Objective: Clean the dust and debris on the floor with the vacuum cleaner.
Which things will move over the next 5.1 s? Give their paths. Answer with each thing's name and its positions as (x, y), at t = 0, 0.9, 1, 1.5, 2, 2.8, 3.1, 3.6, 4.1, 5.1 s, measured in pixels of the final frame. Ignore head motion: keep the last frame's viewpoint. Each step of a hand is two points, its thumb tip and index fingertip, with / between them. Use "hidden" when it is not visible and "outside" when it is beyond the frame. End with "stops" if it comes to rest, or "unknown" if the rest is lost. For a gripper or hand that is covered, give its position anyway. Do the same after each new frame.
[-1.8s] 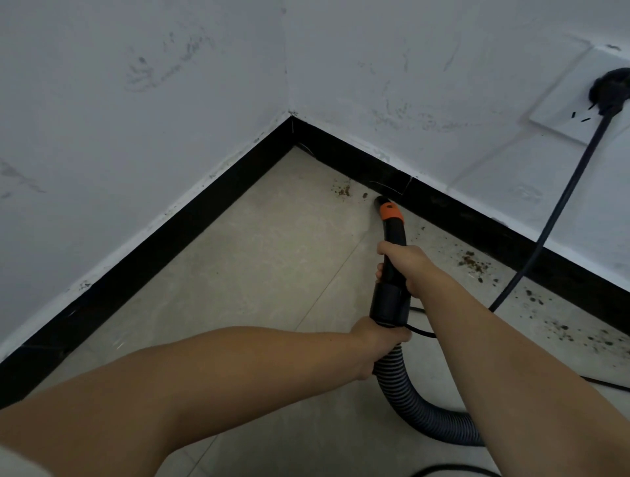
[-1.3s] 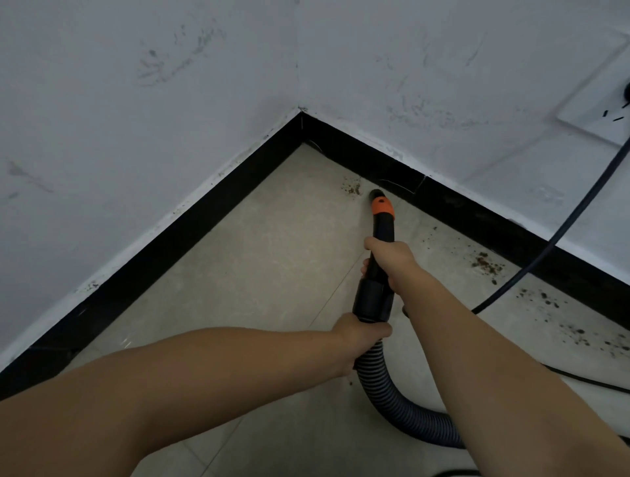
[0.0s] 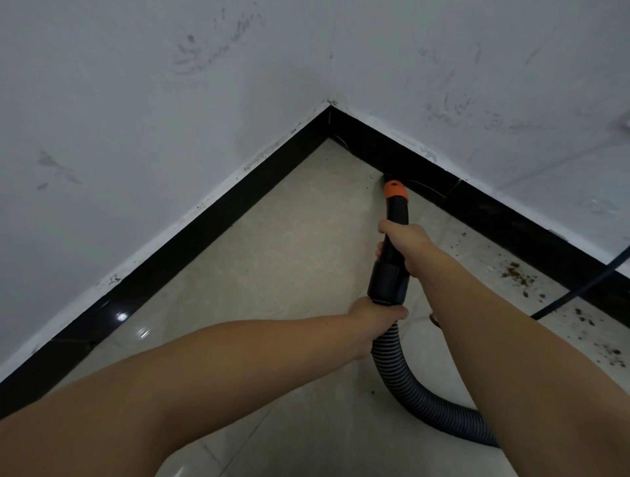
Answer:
black vacuum hose with orange-trimmed nozzle handle: (389, 281) (382, 250) (376, 248) (362, 309) (391, 370) (431, 351) (424, 340) (406, 370) outside outside
black power cord: (566, 298) (566, 298) (566, 298) (566, 298) (566, 298) (566, 298) (566, 298) (566, 298) (566, 298) outside
left hand: (407, 310)/(397, 309) (408, 274)/(398, 277) (402, 270)/(391, 273) (380, 345)/(372, 343) (394, 420)/(385, 409) (437, 399)/(424, 385) (435, 386)/(421, 374) (428, 410)/(413, 396) outside (582, 354)/(589, 350)
right hand: (376, 231)/(382, 234) (352, 210)/(358, 210) (343, 208)/(350, 208) (347, 254)/(354, 256) (409, 310)/(412, 317) (447, 297)/(449, 303) (434, 284)/(440, 290) (401, 295)/(407, 297) (572, 452)/(601, 464) outside

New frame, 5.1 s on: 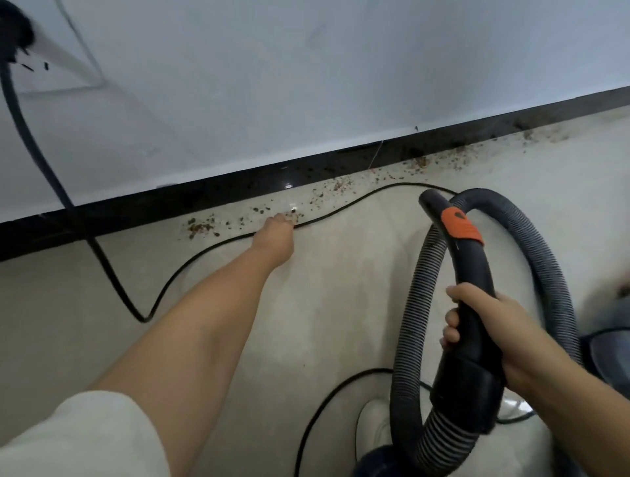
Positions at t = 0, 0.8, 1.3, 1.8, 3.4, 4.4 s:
black vacuum hose with orange-trimmed nozzle handle: (469, 384) hidden hidden hidden (510, 446) (435, 404)
black power cord: (300, 225) hidden hidden hidden outside outside

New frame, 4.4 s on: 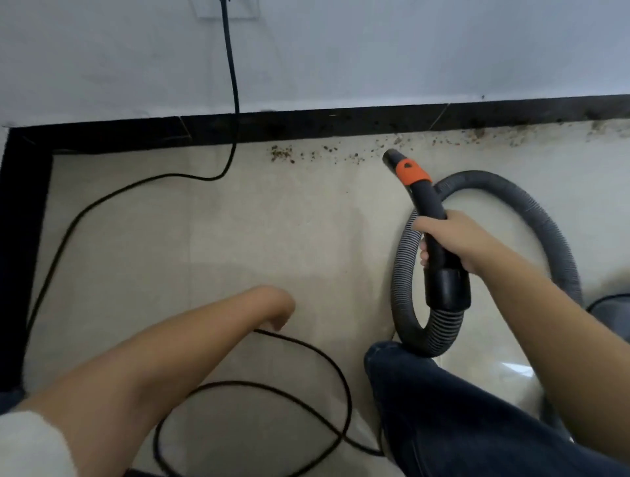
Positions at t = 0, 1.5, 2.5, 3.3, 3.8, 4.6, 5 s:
black vacuum hose with orange-trimmed nozzle handle: (447, 285) (363, 250) (359, 224) (358, 237) (354, 245) (341, 234) (332, 231)
black power cord: (276, 335) (175, 347) stops
left hand: (276, 324)/(274, 315) (383, 273)/(375, 268) (379, 243)/(372, 241) (380, 256)/(372, 256) (379, 261)/(371, 264) (365, 250)/(359, 252) (356, 247)/(349, 249)
right hand: (414, 228)/(421, 230) (344, 212)/(348, 214) (338, 188)/(343, 191) (332, 202)/(338, 205) (325, 209)/(331, 211) (313, 199)/(320, 202) (302, 199)/(307, 200)

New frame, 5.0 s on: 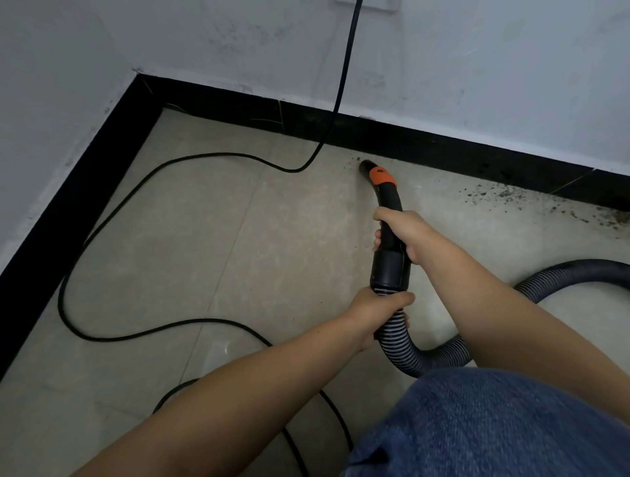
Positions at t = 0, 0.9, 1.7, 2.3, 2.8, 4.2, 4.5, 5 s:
black vacuum hose with orange-trimmed nozzle handle: (391, 269) (372, 252) (366, 247) (400, 292) (431, 293) (504, 317) (516, 302) (511, 307)
left hand: (413, 298)/(403, 297) (392, 282)/(384, 281) (388, 275)/(381, 278) (410, 331)/(404, 322) (428, 331)/(425, 319) (520, 353)/(514, 347) (533, 336)/(524, 330) (529, 342)/(518, 334)
right hand: (370, 221)/(375, 224) (359, 206)/(363, 209) (352, 201)/(358, 205) (408, 241)/(410, 246) (451, 250)/(453, 257) (507, 262)/(510, 266) (513, 246)/(516, 252) (503, 249)/(508, 254)

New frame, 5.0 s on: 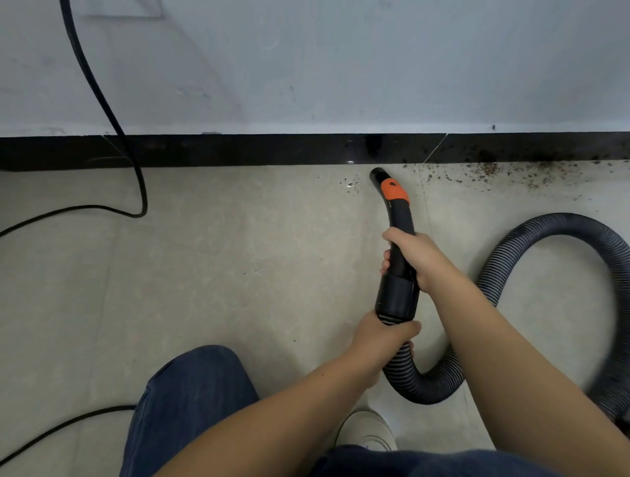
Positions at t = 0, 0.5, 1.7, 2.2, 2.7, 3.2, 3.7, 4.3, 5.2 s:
black vacuum hose with orange-trimmed nozzle handle: (398, 296) (391, 318) (391, 341) (388, 363) (430, 349) (429, 311) (442, 296) (443, 286) (445, 289)
left hand: (418, 327)/(409, 322) (417, 344)/(406, 338) (439, 366)/(424, 359) (444, 393)/(437, 387) (456, 390)/(439, 376) (453, 348)/(441, 342) (462, 332)/(453, 325) (465, 317)/(456, 313) (463, 322)/(457, 317)
right hand: (379, 239)/(385, 242) (364, 257)/(370, 259) (336, 292)/(343, 290) (323, 325)/(327, 318) (421, 285)/(428, 290) (418, 252)/(422, 256) (437, 240)/(442, 243) (428, 230)/(434, 235) (441, 232)/(447, 237)

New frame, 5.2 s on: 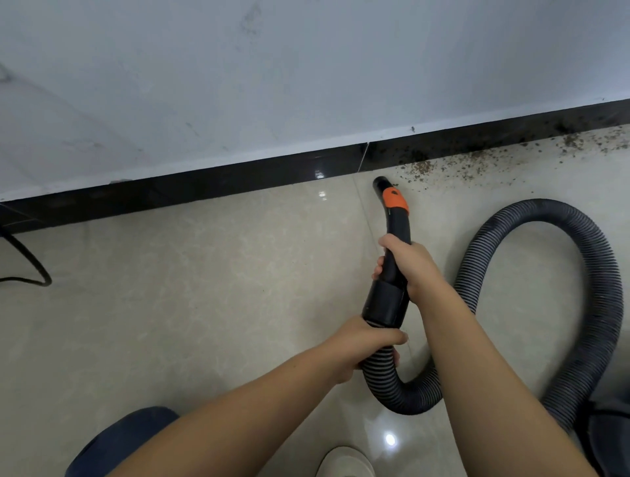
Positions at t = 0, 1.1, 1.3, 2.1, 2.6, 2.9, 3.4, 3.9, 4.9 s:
black vacuum hose with orange-trimmed nozzle handle: (386, 303) (414, 323) (411, 309) (423, 293) (446, 268) (443, 262) (438, 282) (438, 278) (487, 287)
left hand: (406, 337)/(400, 332) (437, 359)/(427, 347) (433, 346)/(424, 336) (443, 329)/(435, 322) (465, 302)/(454, 295) (462, 294)/(452, 289) (462, 317)/(450, 311) (459, 311)/(448, 304) (505, 321)/(495, 314)
right hand: (375, 244)/(382, 248) (407, 260)/(412, 266) (401, 250)/(407, 256) (417, 239)/(421, 245) (437, 218)/(442, 225) (432, 211)/(438, 218) (419, 228)/(425, 235) (427, 225)/(433, 232) (478, 231)/(483, 238)

